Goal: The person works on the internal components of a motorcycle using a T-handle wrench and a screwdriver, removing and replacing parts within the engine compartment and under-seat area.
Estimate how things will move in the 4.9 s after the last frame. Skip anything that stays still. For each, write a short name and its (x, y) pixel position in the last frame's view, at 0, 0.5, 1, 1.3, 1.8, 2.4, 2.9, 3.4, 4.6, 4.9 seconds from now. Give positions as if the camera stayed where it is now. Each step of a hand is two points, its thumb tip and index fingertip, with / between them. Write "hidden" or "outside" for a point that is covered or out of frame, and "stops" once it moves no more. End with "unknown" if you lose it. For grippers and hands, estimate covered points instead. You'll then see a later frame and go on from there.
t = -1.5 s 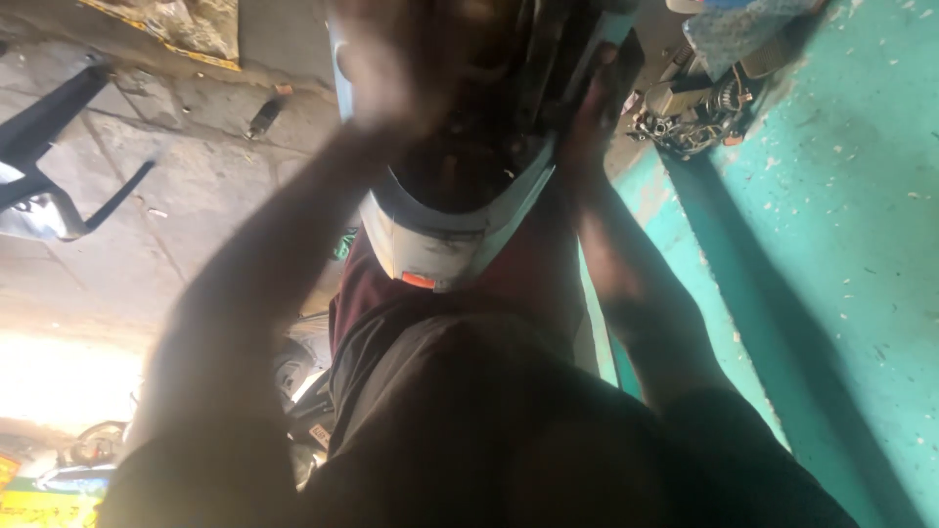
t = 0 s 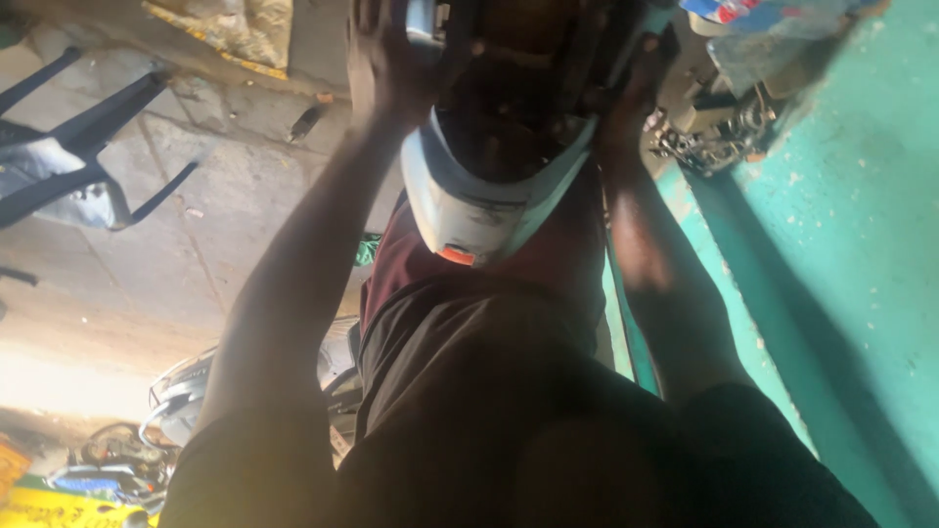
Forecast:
metal T-handle wrench: hidden hidden hidden (695, 78) (767, 214) (564, 282) (535, 285) (490, 282) (498, 242) (555, 306)
left hand: (475, 42)/outside (590, 152)/(547, 48) (584, 125)/(528, 35) (559, 132)/(540, 45) (563, 141)/(550, 44) (556, 87)/(555, 27) (568, 116)/(566, 48) (558, 79)/(557, 27) (559, 74)/(559, 18) (561, 127)/(562, 53)
right hand: (647, 51)/(660, 22) (635, 47)/(649, 16) (617, 40)/(647, 5) (715, 51)/(708, 28) (908, 239)/(851, 217) (595, 332)/(567, 317) (607, 244)/(545, 228) (585, 298)/(475, 275) (575, 282)/(476, 222) (518, 231)/(518, 223)

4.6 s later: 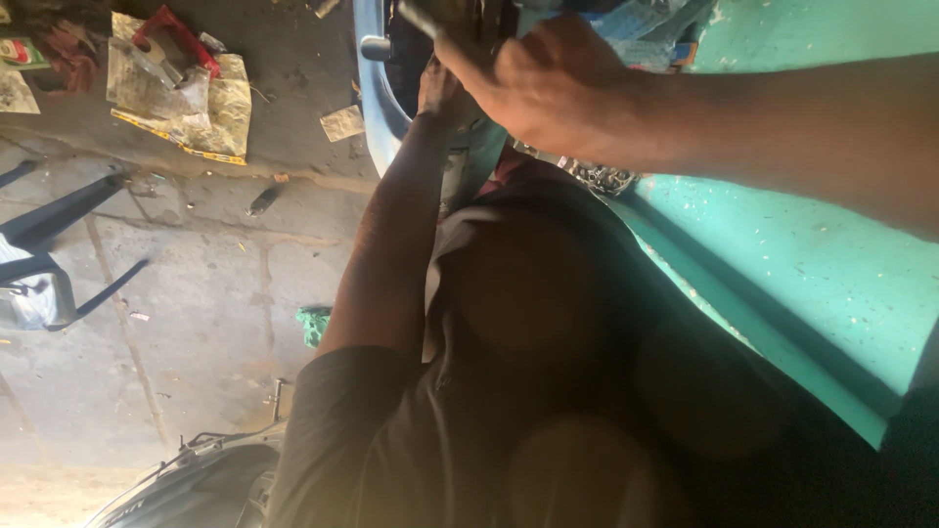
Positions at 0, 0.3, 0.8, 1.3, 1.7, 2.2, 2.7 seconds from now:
metal T-handle wrench: (467, 56) (510, 104) (577, 44) (748, 119) (696, 138) (688, 105) (696, 112)
left hand: (483, 77)/(476, 39) (492, 102)/(483, 47) (496, 103)/(477, 51) (486, 79)/(469, 30) (427, 70)/(409, 39) (322, 153)/(318, 158) (313, 247)/(316, 258)
right hand: (518, 87)/(452, 34) (477, 47)/(477, 29) (572, 37)/(578, 35) (767, 97)/(780, 82) (706, 130)/(714, 107) (710, 106)/(752, 68) (709, 88)/(728, 86)

